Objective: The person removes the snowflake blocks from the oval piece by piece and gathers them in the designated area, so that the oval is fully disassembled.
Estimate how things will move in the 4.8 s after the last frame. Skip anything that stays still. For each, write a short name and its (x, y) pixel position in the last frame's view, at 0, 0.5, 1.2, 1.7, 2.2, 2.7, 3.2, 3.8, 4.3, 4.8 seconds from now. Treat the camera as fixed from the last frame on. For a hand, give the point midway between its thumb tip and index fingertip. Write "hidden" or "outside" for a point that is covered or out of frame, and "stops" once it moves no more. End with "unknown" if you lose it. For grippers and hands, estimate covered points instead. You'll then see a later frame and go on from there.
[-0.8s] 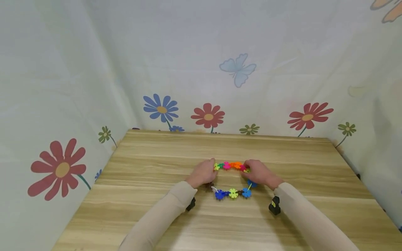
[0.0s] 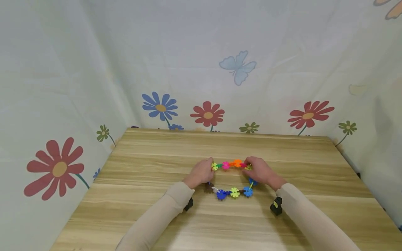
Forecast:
multicolored snowflake block chain: (231, 179) (231, 181) (231, 183) (230, 184) (229, 185) (228, 184) (228, 185) (229, 188) stops
pink snowflake block: (243, 165) (242, 166) (242, 167) (243, 166) (241, 164) (236, 162) (233, 163) (227, 163) stops
neon yellow snowflake block: (248, 167) (249, 167) (248, 168) (250, 167) (247, 165) (243, 163) (239, 163) (232, 161) stops
light blue snowflake block: (252, 181) (253, 182) (253, 183) (255, 183) (252, 180) (248, 177) (246, 175) hidden hidden hidden
left hand: (209, 167) (213, 169) (216, 168) (215, 170) (216, 172) (222, 163) (226, 163) stops
right hand: (238, 168) (238, 169) (238, 169) (238, 168) (236, 167) (233, 164) (229, 164) (231, 163) (228, 162) (226, 162)

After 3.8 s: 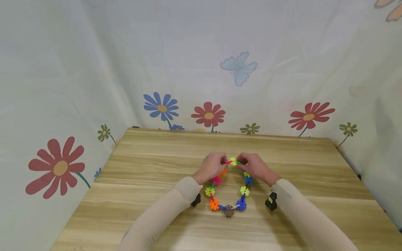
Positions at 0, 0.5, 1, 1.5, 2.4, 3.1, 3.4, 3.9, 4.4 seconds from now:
pink snowflake block: (228, 163) (228, 164) (228, 164) (228, 164) (227, 161) (204, 154) (189, 153) (174, 154) (166, 154)
left hand: (223, 164) (225, 165) (226, 164) (226, 163) (225, 162) (203, 154) (188, 153) (173, 153) (165, 153)

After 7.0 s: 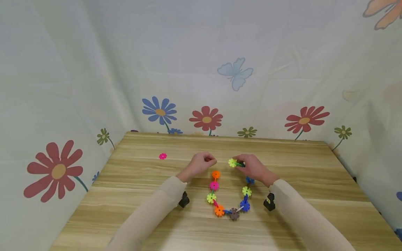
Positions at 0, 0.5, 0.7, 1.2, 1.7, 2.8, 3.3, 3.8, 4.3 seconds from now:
neon yellow snowflake block: (232, 162) (231, 164) (231, 164) (230, 165) (227, 164) (225, 166) (223, 165) (214, 160) (198, 157)
left hand: (212, 160) (222, 162) (222, 163) (223, 163) (221, 164) (222, 164) (220, 163) (211, 159) (195, 157)

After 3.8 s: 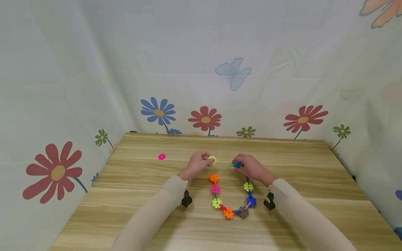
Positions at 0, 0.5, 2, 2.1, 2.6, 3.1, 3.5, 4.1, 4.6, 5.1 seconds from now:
neon yellow snowflake block: (212, 160) (197, 157) (173, 158) stops
left hand: (210, 159) (194, 157) (170, 157) (170, 156) (172, 155) (188, 157) (205, 162) (221, 165) stops

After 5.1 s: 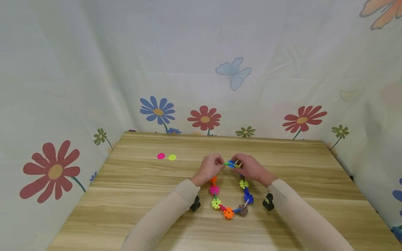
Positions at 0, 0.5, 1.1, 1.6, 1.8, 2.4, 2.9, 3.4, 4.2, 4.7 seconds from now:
green snowflake block: (226, 164) (224, 163) (223, 164) (222, 164) (223, 163) (221, 163) (215, 161) (199, 158) (183, 160) (184, 159)
left hand: (220, 164) (218, 163) (221, 164) (220, 164) (220, 164) (218, 163) (213, 162) (198, 157) (181, 158) (181, 157)

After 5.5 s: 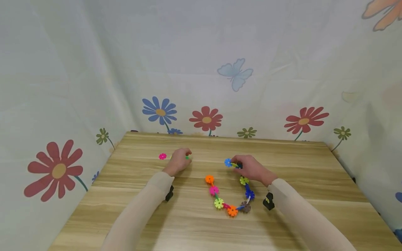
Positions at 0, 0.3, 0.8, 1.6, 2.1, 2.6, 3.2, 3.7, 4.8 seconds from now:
light blue snowflake block: (228, 162) (228, 163) (227, 163) (227, 165) (225, 164) (225, 166) (223, 166) (221, 163) (196, 159)
left hand: (188, 156) (200, 157) (214, 159) (221, 163) (219, 163) (220, 163) (220, 163) (218, 161) (194, 157)

